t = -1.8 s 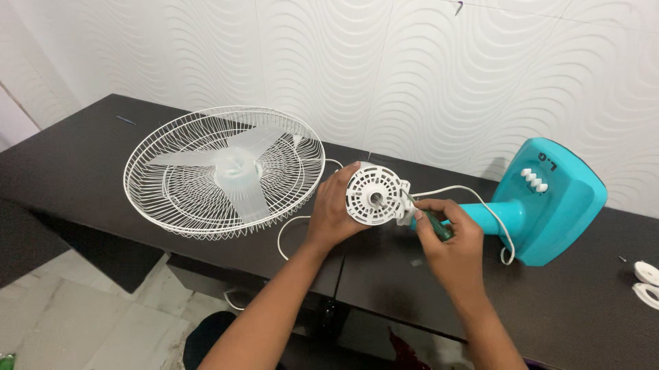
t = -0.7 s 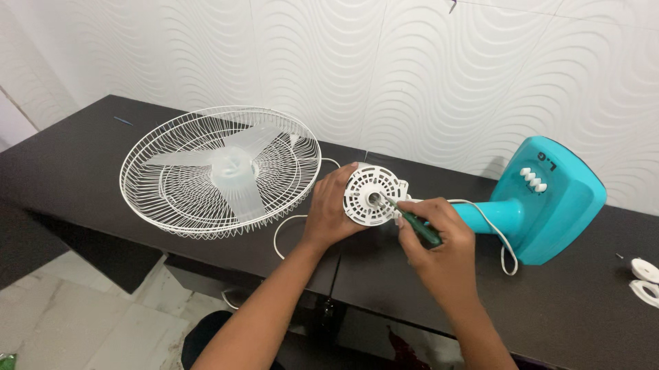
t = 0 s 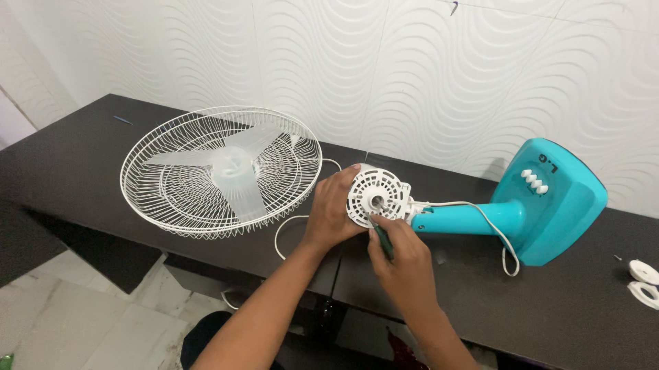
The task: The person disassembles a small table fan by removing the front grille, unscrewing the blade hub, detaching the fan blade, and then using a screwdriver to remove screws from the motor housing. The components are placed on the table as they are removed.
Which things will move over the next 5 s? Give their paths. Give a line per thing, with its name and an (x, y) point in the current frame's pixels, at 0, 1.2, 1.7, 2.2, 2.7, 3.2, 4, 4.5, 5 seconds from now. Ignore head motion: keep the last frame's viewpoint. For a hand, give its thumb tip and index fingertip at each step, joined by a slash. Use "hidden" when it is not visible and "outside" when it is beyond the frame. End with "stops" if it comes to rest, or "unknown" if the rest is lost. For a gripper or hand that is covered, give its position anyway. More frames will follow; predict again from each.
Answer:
teal table fan body with white motor: (458, 218) (451, 195) stops
green-handled screwdriver: (380, 234) (393, 225) (393, 228) (397, 227) hidden hidden hidden hidden hidden
left hand: (380, 220)/(358, 166) (376, 209)/(353, 167) (377, 208)/(359, 165) (382, 215)/(359, 166) (373, 212)/(359, 167) (367, 206)/(361, 168) (375, 210)/(360, 167) stops
right hand: (370, 235)/(372, 217) (381, 216)/(374, 206) (381, 219)/(374, 206) (384, 209)/(371, 228) (372, 221)/(382, 229) (365, 214)/(378, 228) (372, 218)/(377, 218) (372, 217)/(377, 213) (380, 228)/(372, 208)

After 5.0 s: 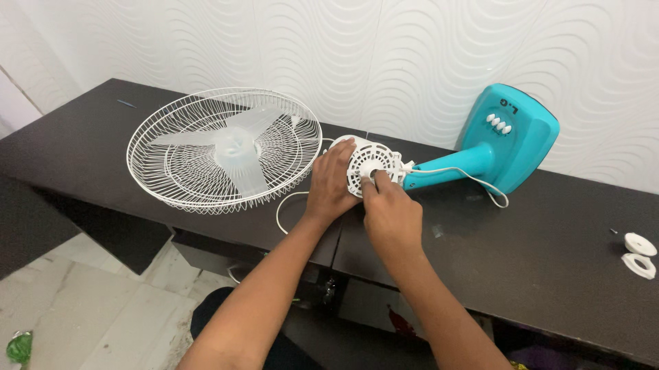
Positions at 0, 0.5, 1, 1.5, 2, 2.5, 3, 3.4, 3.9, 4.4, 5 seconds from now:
right hand: (372, 199)/(365, 180) (371, 202)/(367, 184) (363, 189)/(369, 190) (362, 193)/(367, 189) (374, 196)/(366, 183) (370, 197)/(370, 191) (357, 190)/(369, 188) (372, 205)/(369, 182) (371, 198)/(371, 185) (362, 195)/(366, 180) (371, 194)/(371, 180)

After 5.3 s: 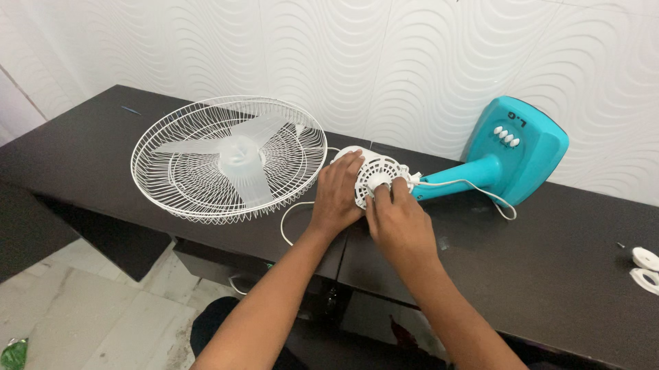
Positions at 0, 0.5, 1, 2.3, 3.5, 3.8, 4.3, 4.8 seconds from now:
green-handled screwdriver: hidden hidden hidden hidden (376, 188) (389, 213) (391, 222) (390, 220)
left hand: (374, 196)/(362, 157) (385, 208)/(368, 160) (386, 207)/(367, 161) (386, 208)/(368, 161) (382, 201)/(368, 161) (381, 203)/(369, 159) (376, 196)/(376, 163) (379, 201)/(375, 163)
right hand: (369, 202)/(381, 199) (394, 218)/(386, 197) (385, 216)/(385, 200) (396, 208)/(391, 194) (372, 196)/(382, 189) (390, 221)/(394, 212) (386, 228)/(390, 213) (387, 224)/(389, 210)

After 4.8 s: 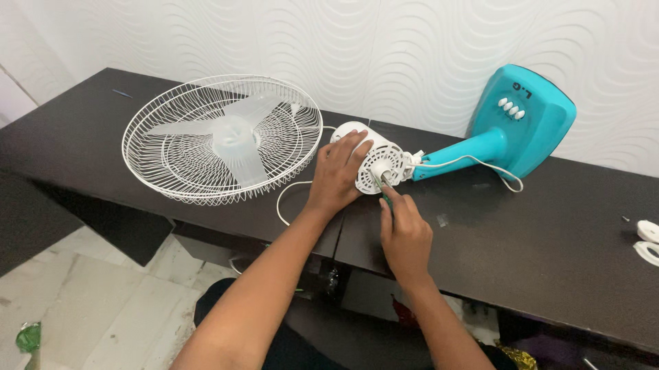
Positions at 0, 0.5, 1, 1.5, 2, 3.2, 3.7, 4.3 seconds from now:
green-handled screwdriver: (386, 197) (386, 195) hidden hidden hidden (401, 186) (392, 182) (398, 185)
right hand: (383, 202)/(385, 188) (390, 201)/(384, 184) (388, 192)/(390, 179) (386, 187)/(387, 175) (391, 191)/(380, 176) (388, 182)/(393, 176) (386, 186)/(389, 172) (392, 187)/(389, 178)

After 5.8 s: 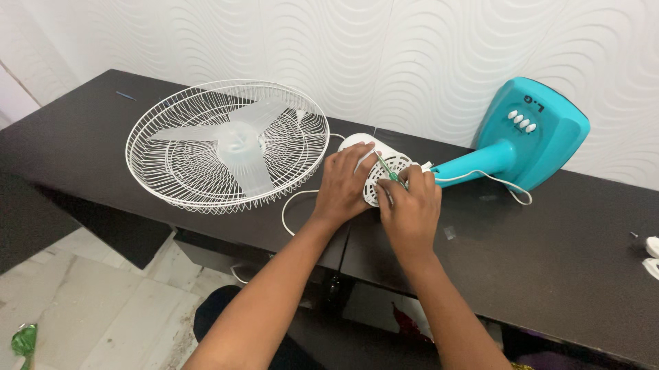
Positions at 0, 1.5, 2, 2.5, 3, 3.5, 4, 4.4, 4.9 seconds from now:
green-handled screwdriver: (391, 174) (404, 204) (403, 203) (402, 200) (406, 200) (412, 193) (400, 172) (395, 175) (396, 168)
right hand: (376, 190)/(381, 181) (397, 206)/(398, 193) (396, 207)/(395, 193) (397, 203)/(396, 190) (401, 206)/(402, 191) (407, 195)/(405, 185) (378, 191)/(384, 181) stops

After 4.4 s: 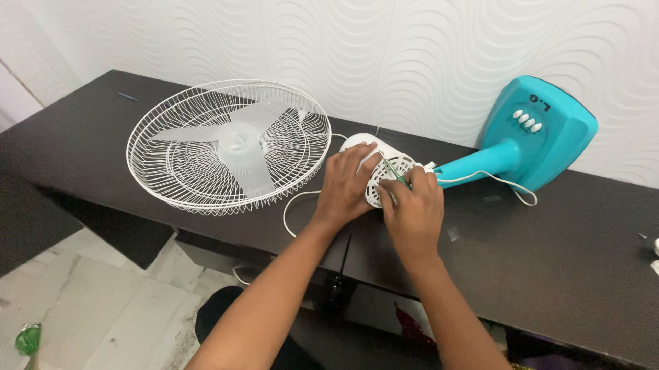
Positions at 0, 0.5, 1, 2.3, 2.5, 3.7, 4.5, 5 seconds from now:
green-handled screwdriver: (397, 175) (398, 167) (394, 166) (561, 237) (561, 233) (561, 241) (566, 243) outside
small metal screw: hidden hidden hidden (538, 253) (538, 251) (538, 251) (531, 243) (522, 235)
left hand: (388, 191)/(379, 152) (382, 190)/(381, 154) (385, 189)/(381, 154) (391, 198)/(387, 153) (373, 188)/(383, 144) (535, 258)/(541, 241) (528, 244)/(523, 240) (521, 238)/(515, 236)
right hand: (378, 190)/(383, 183) (379, 189)/(388, 184) (381, 191)/(390, 183) (539, 259)/(549, 257) (540, 257)/(549, 254) (545, 257)/(547, 253) (550, 245)/(546, 238) (649, 238)/outside

